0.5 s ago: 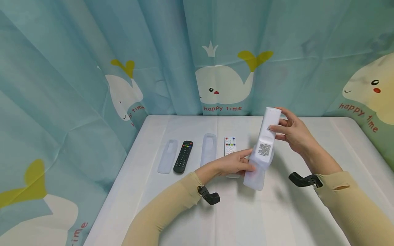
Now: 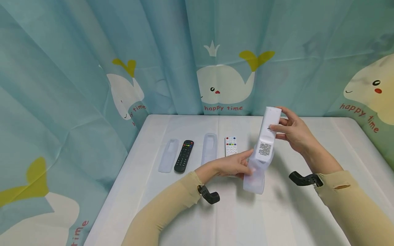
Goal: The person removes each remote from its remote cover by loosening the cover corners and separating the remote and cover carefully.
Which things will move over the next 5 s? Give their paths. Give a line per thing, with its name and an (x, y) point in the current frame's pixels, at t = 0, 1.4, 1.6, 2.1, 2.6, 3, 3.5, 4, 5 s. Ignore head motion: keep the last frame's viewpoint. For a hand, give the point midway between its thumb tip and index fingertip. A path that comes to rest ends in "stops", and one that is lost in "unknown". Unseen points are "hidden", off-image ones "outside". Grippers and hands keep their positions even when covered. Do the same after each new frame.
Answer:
long white remote control: (267, 136) (265, 138) (266, 138) (266, 136) (267, 135) (269, 134) (269, 134) (271, 134) (282, 126)
translucent silicone remote cover: (256, 172) (252, 174) (253, 174) (252, 175) (253, 175) (253, 175) (254, 176) (254, 177) (254, 180)
left hand: (257, 162) (258, 153) (257, 154) (256, 157) (256, 158) (256, 159) (257, 160) (257, 162) (256, 166)
right hand: (272, 117) (272, 119) (273, 119) (276, 119) (276, 118) (277, 117) (278, 117) (280, 117) (293, 112)

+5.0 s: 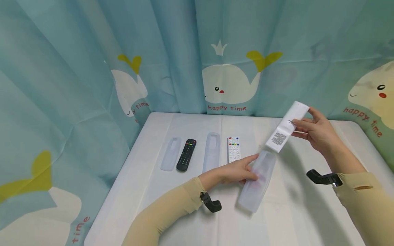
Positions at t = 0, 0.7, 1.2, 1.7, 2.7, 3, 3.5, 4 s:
long white remote control: (287, 127) (288, 127) (289, 129) (289, 132) (282, 148) (283, 154) (283, 157) (282, 158)
translucent silicone remote cover: (257, 181) (255, 174) (254, 166) (255, 160) (261, 157) stops
left hand: (259, 166) (255, 162) (253, 154) (252, 149) (258, 147) (260, 147) (259, 147) (257, 147)
right hand: (298, 113) (294, 119) (293, 126) (294, 129) (291, 153) (293, 159) (294, 163) (294, 164)

